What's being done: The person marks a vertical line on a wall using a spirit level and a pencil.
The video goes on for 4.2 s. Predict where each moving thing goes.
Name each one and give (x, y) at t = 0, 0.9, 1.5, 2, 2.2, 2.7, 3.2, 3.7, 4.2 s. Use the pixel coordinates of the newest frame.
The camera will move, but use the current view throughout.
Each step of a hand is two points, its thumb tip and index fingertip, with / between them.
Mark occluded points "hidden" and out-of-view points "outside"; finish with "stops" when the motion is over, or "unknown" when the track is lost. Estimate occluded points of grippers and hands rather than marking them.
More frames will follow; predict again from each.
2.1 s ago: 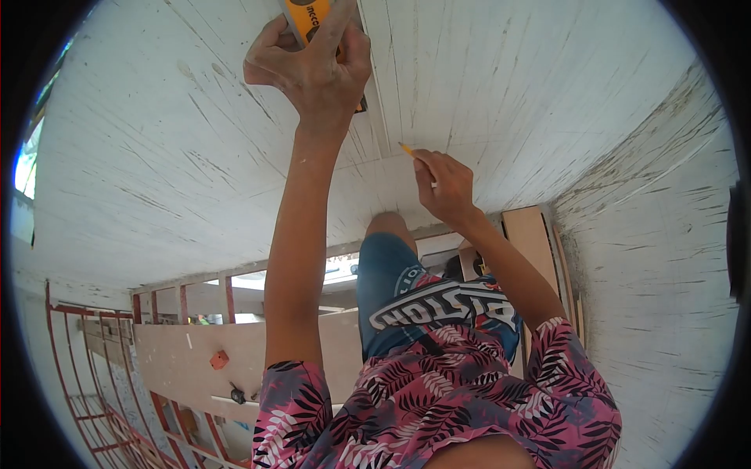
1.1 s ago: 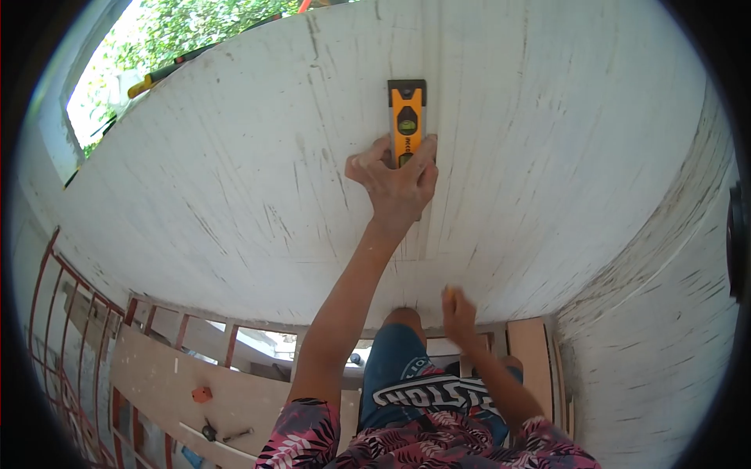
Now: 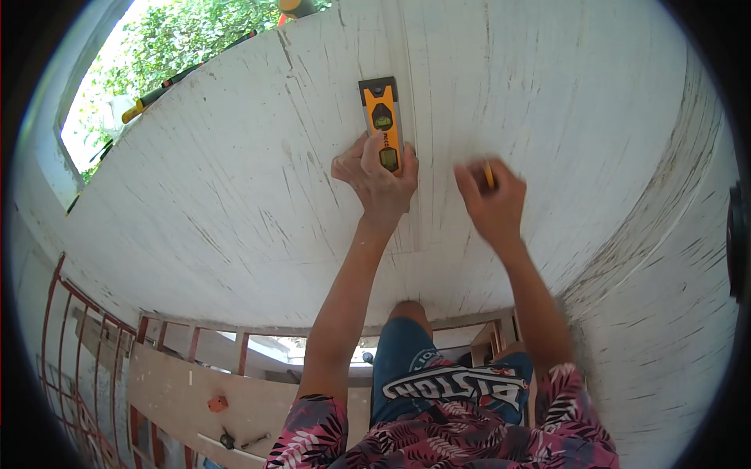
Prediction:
yellow and black spirit level: (387, 149) (385, 153) (376, 164) (339, 394) (342, 424) (350, 426) stops
yellow pencil: (488, 176) (428, 87) (431, 98) hidden hidden hidden hidden hidden hidden
long white trim strip: (406, 106) (408, 104) (405, 128) (409, 170) (400, 180) (406, 187) (409, 192) (403, 178) (408, 192)
left hand: (406, 148)/(376, 133) (409, 147)/(374, 134) (400, 159)/(353, 138) (346, 398)/(330, 389) (350, 428)/(336, 421) (357, 430)/(343, 423) (364, 398)/(360, 396) (406, 427)/(378, 404) (410, 424)/(375, 400)
right hand: (455, 168)/(469, 175) (406, 101)/(428, 104) (408, 104)/(429, 111) (407, 106)/(434, 121) (403, 106)/(426, 122) (402, 105)/(422, 115) (404, 109)/(423, 116) (394, 102)/(421, 114) (402, 107)/(421, 116)

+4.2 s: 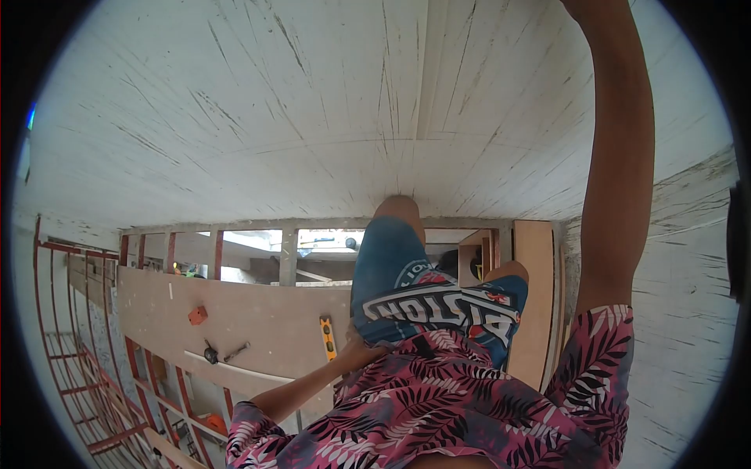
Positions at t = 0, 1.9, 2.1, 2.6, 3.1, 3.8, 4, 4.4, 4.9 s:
long white trim strip: (435, 41) (436, 42) (435, 42) (438, 39) (435, 28) (431, 13) (433, 7) (434, 6) outside

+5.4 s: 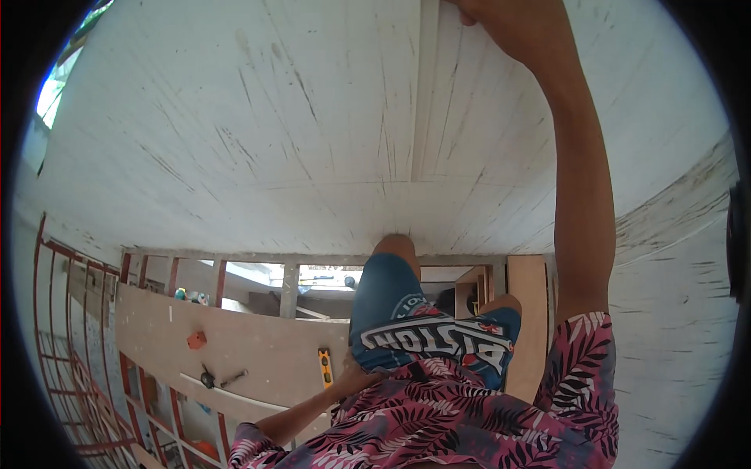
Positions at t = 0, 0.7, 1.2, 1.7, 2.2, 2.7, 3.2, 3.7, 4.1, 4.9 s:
yellow pencil: hidden hidden outside outside outside outside outside (479, 147) (430, 289) (464, 283)
long white trim strip: (429, 47) (425, 31) outside outside outside outside outside (439, 89) (401, 276) (436, 273)
left hand: (388, 373)/(371, 348) (357, 256)/(365, 245) (406, 105)/(409, 78) (410, 191)/(414, 187) (413, 281)/(411, 274) (410, 280)/(410, 275) (409, 280)/(409, 275) (399, 275)/(395, 266) (366, 279)/(363, 242) (354, 268)/(348, 255)
right hand: outside/(468, 2) outside/(463, 2) outside/(453, 3) outside/(469, 12) outside/(468, 14) outside/(457, 9) outside/(458, 12) (438, 141)/(453, 140) (422, 298)/(419, 283) (447, 289)/(448, 269)

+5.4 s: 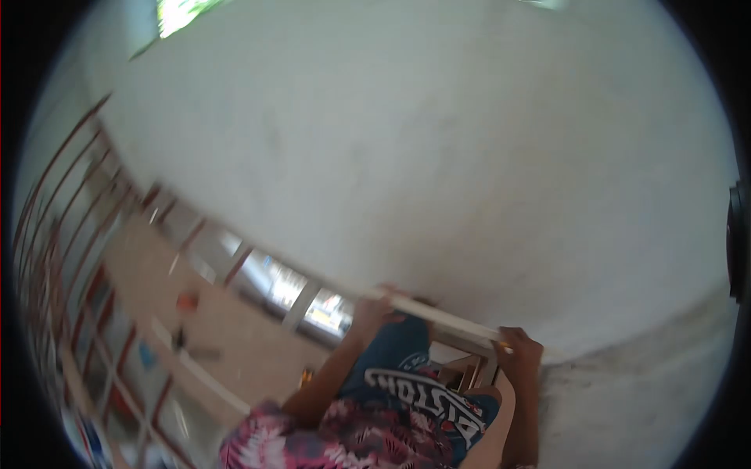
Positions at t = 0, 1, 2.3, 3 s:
yellow pencil: (505, 348) (507, 273) hidden hidden
long white trim strip: (448, 320) (231, 344) (261, 352) (261, 352)
left hand: (390, 297)/(393, 289) (201, 325)/(207, 325) (203, 316)/(189, 306) (199, 310)/(190, 303)
right hand: (493, 347)/(498, 333) (490, 253)/(495, 244) (450, 132)/(483, 132) (475, 131)/(503, 118)

